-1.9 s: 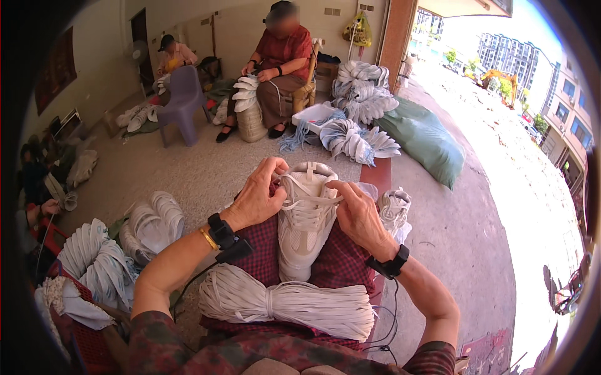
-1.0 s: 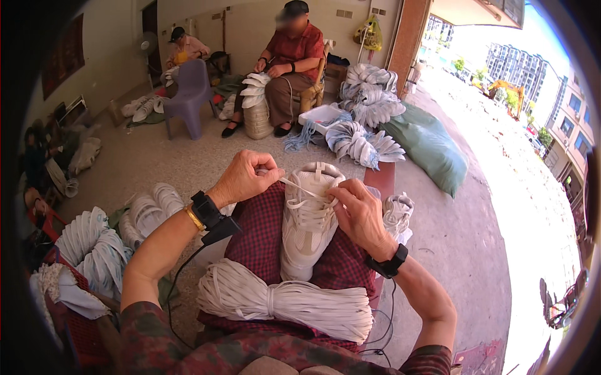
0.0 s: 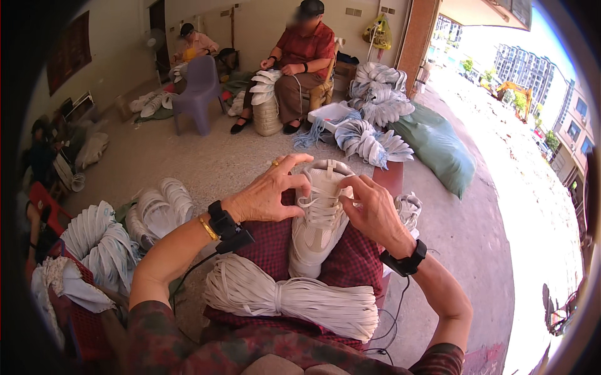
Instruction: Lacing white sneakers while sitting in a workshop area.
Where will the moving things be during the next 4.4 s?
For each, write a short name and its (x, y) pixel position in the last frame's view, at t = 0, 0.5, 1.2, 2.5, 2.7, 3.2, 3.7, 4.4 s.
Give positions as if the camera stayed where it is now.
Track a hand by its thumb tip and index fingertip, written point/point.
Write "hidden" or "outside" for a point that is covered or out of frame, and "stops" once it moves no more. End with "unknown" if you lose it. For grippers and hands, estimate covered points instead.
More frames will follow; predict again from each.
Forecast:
white shoelace: (322, 197) (334, 191) (329, 196) (321, 195) (326, 198) (328, 205) (326, 202) (331, 198)
left hand: (298, 207)/(300, 195) (311, 214)/(309, 199) (293, 187)/(298, 180) (181, 147)/(186, 139) (282, 192)/(289, 186) (308, 197)/(309, 192) (303, 208)/(302, 191) (314, 213)/(314, 181)
right hand: (349, 199)/(346, 188) (376, 171)/(377, 185) (370, 210)/(370, 198) (404, 201)/(400, 194) (362, 204)/(352, 192) (342, 200)/(333, 191) (349, 207)/(339, 197) (356, 193)/(360, 200)

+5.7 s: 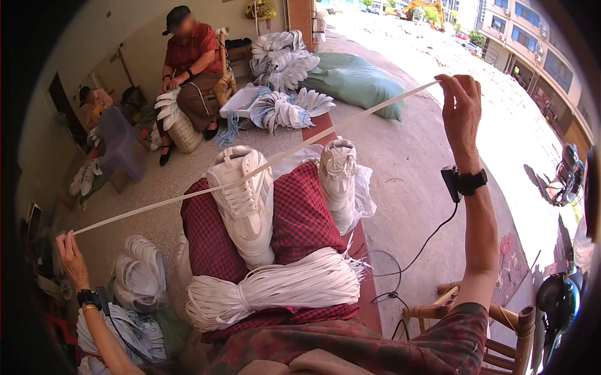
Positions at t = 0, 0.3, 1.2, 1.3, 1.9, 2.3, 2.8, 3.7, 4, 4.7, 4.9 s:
white sneaker upper: (245, 204) (245, 204) (245, 204) (245, 211) (241, 216) (243, 214) (246, 213) (246, 222) (225, 227) stops
white shoelace: (246, 178) (237, 193) (235, 191) (234, 191) (240, 193) (238, 191) (243, 191) (258, 188) (273, 210) (232, 195) (231, 187)
left hand: (71, 237)/(69, 230) (111, 200)/(110, 192) (210, 190)/(208, 191) (210, 192)/(208, 193) (217, 191)/(213, 191) (215, 194)/(219, 178) (215, 193)/(224, 187) (237, 180)/(236, 176) (256, 155)/(258, 161) (199, 135)/(217, 142) (132, 166)/(144, 162)
right hand: (442, 85)/(438, 78) (321, 148)/(322, 146) (259, 176)/(255, 174) (257, 177)/(249, 174) (259, 176)/(245, 172) (260, 171)/(249, 172) (266, 178)/(259, 169) (239, 143)/(244, 147) (254, 149)/(252, 145) (223, 176)/(224, 177) (246, 134)/(245, 160)

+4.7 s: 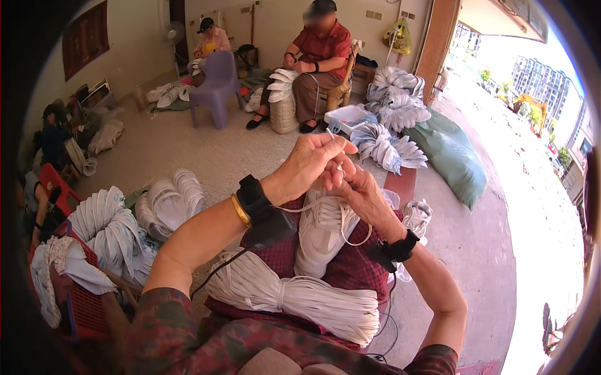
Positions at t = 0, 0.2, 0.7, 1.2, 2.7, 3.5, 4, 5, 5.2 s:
white sneaker upper: (323, 227) (323, 227) (323, 227) (323, 227) (333, 219) (328, 228) (328, 221) (319, 225) (320, 226)
white shoelace: (331, 202) (331, 193) (336, 191) (339, 189) (339, 198) (346, 207) (331, 190) (322, 197) (323, 199)
left hand: (336, 134)/(345, 149) (245, 116)/(256, 120) (195, 97)/(218, 90) (242, 167)/(236, 143) (328, 171)/(336, 170) (341, 186)/(348, 184) (273, 139)/(273, 138) (317, 187)/(321, 183) (315, 186)/(316, 180)
right hand: (331, 180)/(329, 181) (373, 158)/(358, 179) (479, 174)/(469, 183) (400, 223)/(403, 211) (368, 199)/(370, 197) (362, 195)/(361, 184) (365, 186)/(361, 180) (338, 182)/(329, 164) (337, 185)/(330, 166)

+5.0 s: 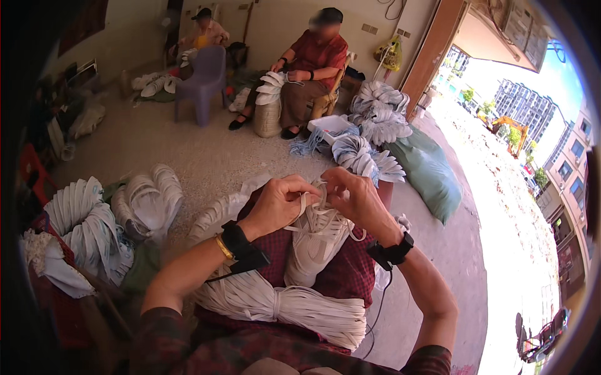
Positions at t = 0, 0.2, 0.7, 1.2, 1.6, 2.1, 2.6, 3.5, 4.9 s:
white sneaker upper: (317, 236) (316, 237) (316, 236) (315, 238) (322, 231) (320, 231) (383, 180) (394, 273) (309, 254)
white shoelace: (317, 208) (318, 210) (320, 209) (317, 209) (337, 211) (327, 211) (384, 170) (402, 267) (333, 230)
white sneaker upper: hidden hidden hidden hidden hidden hidden (323, 230) (320, 232) (308, 192)
left hand: (314, 198)/(317, 194) (311, 197)/(312, 191) (311, 199)/(311, 194) (317, 197)/(315, 179) (318, 218)/(321, 186) (302, 198)/(315, 180) (300, 187)/(311, 185) (342, 197)/(330, 191) (322, 151)/(329, 151)
right hand: (334, 195)/(327, 177) (333, 197)/(327, 179) (330, 200)/(327, 182) (329, 199)/(326, 182) (384, 185)/(383, 179) (341, 202)/(347, 186) (396, 167)/(384, 163) (425, 253)/(412, 243) (346, 200)/(337, 191)

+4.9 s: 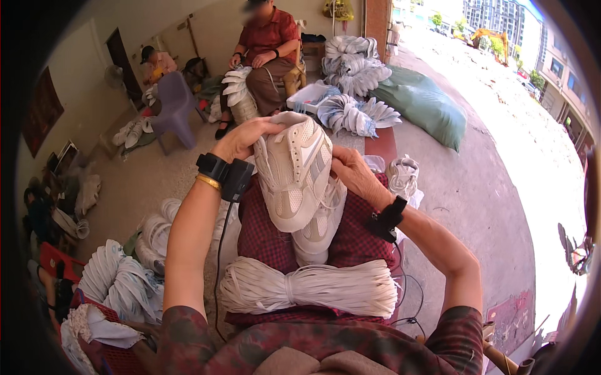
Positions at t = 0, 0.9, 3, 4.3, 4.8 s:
white sneaker upper: (293, 171) (311, 201) (319, 178) (306, 198) (307, 196)
white shoelace: hidden hidden (346, 227) (318, 205) (319, 203)
left hand: (285, 127)/(296, 123) (277, 143)/(283, 147) (370, 236)/(359, 239) (306, 206)/(296, 201) (307, 205)/(297, 199)
right hand: (329, 164)/(318, 159) (334, 200)/(336, 176) (374, 220)/(353, 226) (329, 202)/(333, 199) (329, 199)/(336, 201)

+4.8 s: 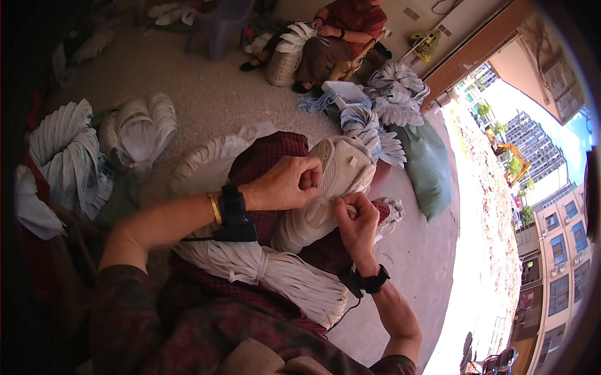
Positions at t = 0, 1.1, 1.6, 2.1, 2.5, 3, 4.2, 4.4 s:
white sneaker upper: (329, 187) (330, 189) (337, 188) (324, 178) (327, 180) (316, 185) stops
white shoelace: (329, 198) (327, 196) (331, 197) (276, 155) (266, 159) (335, 207) (311, 192) (329, 201)
left hand: (317, 194)/(313, 182) (318, 192)/(314, 182) (324, 194)/(322, 186) (301, 166)/(303, 161) (292, 154)/(290, 149) (257, 158)/(260, 144) (152, 96)/(161, 91) (179, 92)/(187, 87)
right hand: (338, 200)/(341, 205) (336, 198)/(344, 203) (337, 200)/(340, 201) (313, 190)/(321, 189) (319, 193)/(325, 188) (393, 233)/(392, 248) (414, 279)/(416, 279) (441, 315)/(441, 315)

